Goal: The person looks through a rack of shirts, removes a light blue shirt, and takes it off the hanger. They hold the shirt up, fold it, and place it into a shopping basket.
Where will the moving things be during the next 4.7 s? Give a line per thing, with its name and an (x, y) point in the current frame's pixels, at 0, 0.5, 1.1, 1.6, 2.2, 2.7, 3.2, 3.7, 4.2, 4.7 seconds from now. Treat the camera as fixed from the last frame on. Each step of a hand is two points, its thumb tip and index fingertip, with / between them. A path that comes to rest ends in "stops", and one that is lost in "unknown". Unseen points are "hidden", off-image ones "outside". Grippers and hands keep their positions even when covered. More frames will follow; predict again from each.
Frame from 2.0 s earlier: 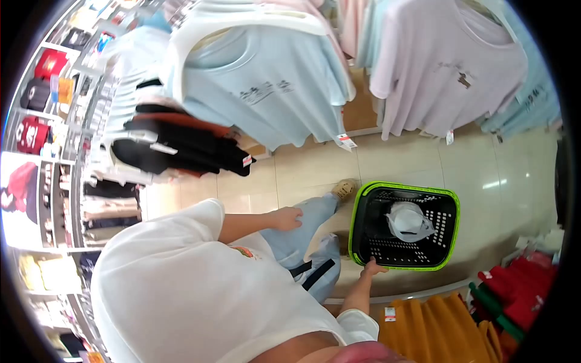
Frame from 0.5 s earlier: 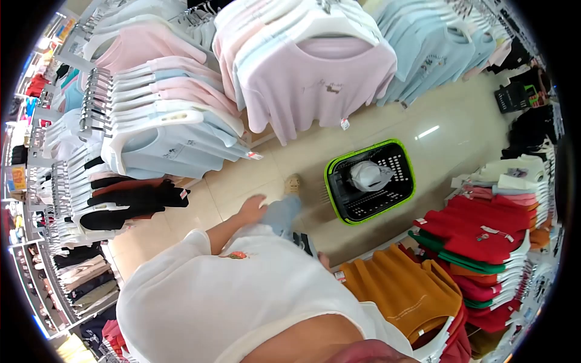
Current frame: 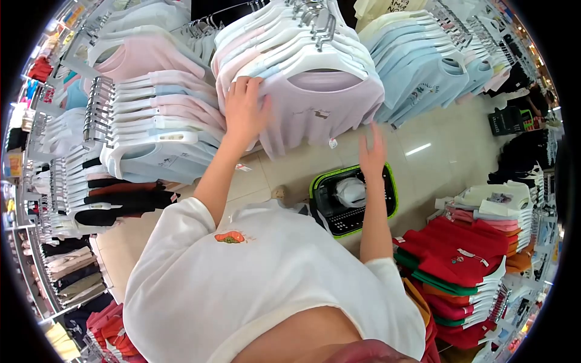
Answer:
lilac T-shirt on hanger: (318, 111) (317, 117) (317, 165) (307, 146) (305, 114) (311, 110) (323, 157) (314, 158) (321, 143) (301, 128)
light blue printed T-shirt on hanger: (263, 73) (263, 73) (263, 73) (263, 73) (275, 78) (286, 84) (317, 143) (310, 144) (275, 113) (278, 105)
white T-shirt with small black lettering on hanger: hidden (271, 65) (271, 65) (271, 65) (271, 65) (271, 65) (271, 65) (271, 65) (271, 65) (292, 66)
left hand: (267, 100)/(261, 81) (287, 115)/(286, 99) (290, 161)/(291, 147) (274, 89)/(263, 68) (279, 73)/(282, 74) (279, 86)/(279, 65) (298, 141)/(299, 104) (298, 150)/(296, 119) (304, 130)/(297, 109) (268, 80)/(259, 67)
right hand: (362, 139)/(371, 126) (357, 76)/(358, 67) (367, 140)/(371, 138) (361, 109)/(362, 95) (343, 63)/(348, 36) (340, 61)/(339, 43) (360, 104)/(369, 94) (370, 125)/(377, 112) (368, 108)/(371, 98) (352, 84)/(354, 70)

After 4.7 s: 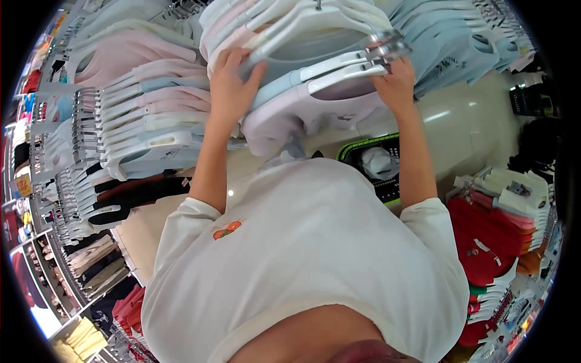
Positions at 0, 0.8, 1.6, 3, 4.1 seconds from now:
lilac T-shirt on hanger: (313, 111) (310, 99) (292, 72) (303, 77) (311, 66)
light blue printed T-shirt on hanger: (286, 85) (294, 93) (276, 67) (280, 57) (272, 53)
white T-shirt with small black lettering on hanger: (290, 53) (294, 85) (279, 57) (271, 54) (280, 33)
left hand: (265, 67)/(252, 53) (292, 109)/(268, 66) (266, 86)/(258, 45) (269, 59)/(265, 41) (276, 51)/(270, 40)
right hand: (371, 67)/(373, 50) (344, 35)/(343, 16) (357, 37)/(353, 17) (371, 35)/(357, 14) (354, 30)/outside

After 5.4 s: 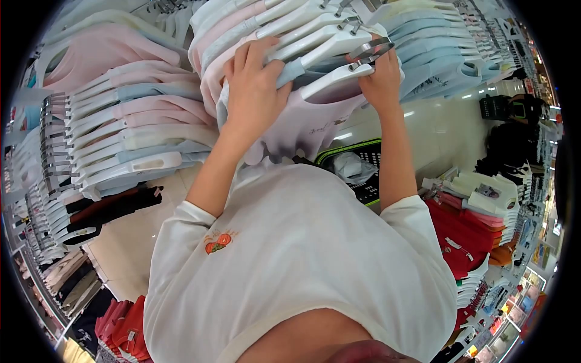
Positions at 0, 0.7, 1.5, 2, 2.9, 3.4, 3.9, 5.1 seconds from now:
lilac T-shirt on hanger: (310, 123) (319, 118) (312, 117) (307, 111) (319, 114) (368, 185) (363, 141) (313, 135)
light blue printed T-shirt on hanger: (290, 74) (305, 106) (302, 87) (297, 86) (318, 91) (371, 164) (321, 97) (315, 108)
white T-shirt with small black lettering on hanger: (290, 53) (300, 91) (297, 75) (296, 58) (311, 56) (319, 140) (261, 199) (321, 167)
left hand: (288, 81)/(283, 71) (294, 130)/(279, 99) (283, 90)/(273, 71) (286, 71)/(278, 58) (282, 69)/(273, 55) (284, 146)/(275, 134) (226, 220)/(218, 216) (281, 178)/(268, 149)
right hand: (356, 56)/(367, 37) (367, 58)/(370, 41) (363, 57)/(359, 38) (363, 62)/(364, 37) (405, 83)/(404, 60) (471, 154)/(470, 131) (424, 79)/(425, 56) (390, 124)/(392, 113)

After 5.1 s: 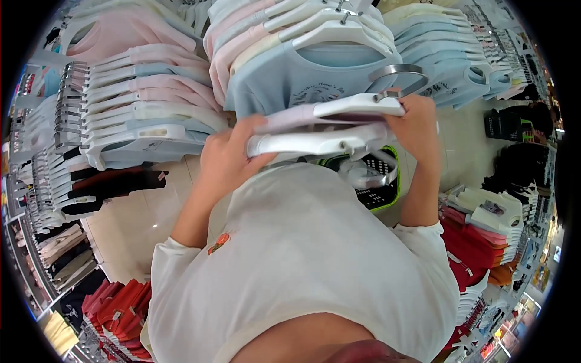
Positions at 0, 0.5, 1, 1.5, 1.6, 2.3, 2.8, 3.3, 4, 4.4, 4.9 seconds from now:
lilac T-shirt on hanger: (309, 115) (325, 163) (318, 137) (411, 71) (433, 72) (399, 68) (293, 28) (306, 61) hidden hidden hidden
light blue printed T-shirt on hanger: (309, 82) (309, 82) (309, 82) (309, 82) (298, 86) (263, 179) (280, 181) (276, 180) (302, 98) (308, 79) (237, 127)
white T-shirt with small black lettering on hanger: (313, 144) (325, 181) (332, 168) (388, 124) (405, 121) (428, 136) (308, 89) (309, 80) (417, 133) (423, 146) (432, 145)
cream printed T-shirt on hanger: (254, 53) (254, 53) (254, 53) (254, 53) (238, 67) (268, 146) (285, 163) (277, 154) (225, 47) (237, 37) (232, 88)
pink printed T-shirt on hanger: (231, 54) (231, 54) (231, 54) (231, 54) (231, 54) (231, 54) (231, 54) (231, 54) (231, 54) (338, 38) (308, 89)
left hand: (273, 153)/(262, 121) (294, 181)/(302, 151) (309, 164)/(312, 128) (307, 49)/(303, 28) (305, 50)/(305, 31) (238, 168)/(251, 151) (259, 169)/(275, 156) (255, 164)/(268, 147) (279, 59)/(291, 39) (295, 53)/(310, 37) (295, 117)/(302, 109)
right hand: (385, 109)/(387, 98) (383, 198)/(373, 171) (378, 185)/(382, 163) (464, 145)/(474, 138) (481, 148)/(492, 142) (494, 137)/(502, 133) (370, 43)/(383, 30) (380, 61)/(390, 41) (462, 149)/(471, 151) (469, 163)/(478, 165) (481, 167)/(487, 171)

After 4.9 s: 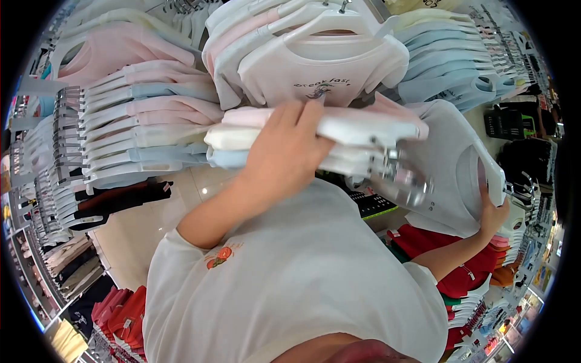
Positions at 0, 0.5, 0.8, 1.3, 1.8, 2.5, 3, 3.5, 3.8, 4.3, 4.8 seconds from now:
light blue printed T-shirt on hanger: (245, 160) (228, 186) (225, 189) (222, 179) (325, 158) (330, 120) (336, 113) (322, 114) (314, 117) stops
white T-shirt with small black lettering on hanger: (440, 168) (417, 152) (399, 136) (318, 91) (257, 65) stops
cream printed T-shirt on hanger: (241, 138) (229, 170) (227, 176) (229, 167) (224, 126) (250, 99) (258, 108) hidden hidden hidden (258, 87)
pink printed T-shirt on hanger: (318, 118) (314, 165) (318, 169) (329, 161) (351, 103) (346, 60) hidden hidden hidden hidden (265, 69)
left hand: (305, 152)/(313, 144) (299, 192)/(301, 184) (298, 193)/(299, 189) (300, 191)/(314, 180) (299, 129)/(319, 111) (320, 84)/(331, 68) (337, 87)/(329, 70) (333, 85)/(311, 64) (334, 85)/(314, 64) unknown
right hand: (486, 185)/(492, 187) (476, 146)/(485, 145) (454, 129)/(460, 119) (363, 53)/(369, 32) (403, 75)/(403, 23) (378, 83)/(390, 53) (388, 69)/(391, 47) (373, 65)/(381, 47) (372, 92)/(402, 75) (332, 159)/(353, 129) (393, 103)/(415, 85)

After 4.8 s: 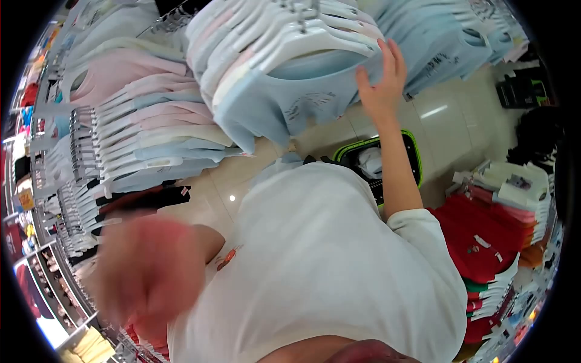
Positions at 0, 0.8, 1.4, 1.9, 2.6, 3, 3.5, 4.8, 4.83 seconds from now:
light blue printed T-shirt on hanger: (301, 100) (293, 97) (292, 93) (291, 100) (300, 107) (299, 104) (300, 98) (303, 121) (302, 122)
left hand: (158, 330)/(136, 305) (232, 122)/(218, 108) (209, 111)/(205, 99) (216, 113)/(202, 99) (222, 114)/(212, 100) (217, 117)/(209, 100) (261, 133)/(247, 118) (268, 137)/(290, 134) (266, 138)/(289, 134)
right hand: (364, 69)/(379, 44) (353, 48)/(349, 37) (355, 63)/(368, 46) (359, 78)/(363, 79) (366, 78)/(376, 72) (368, 63)/(373, 48) (364, 93)/(364, 76) (338, 155)/(331, 152) (340, 155)/(330, 152)

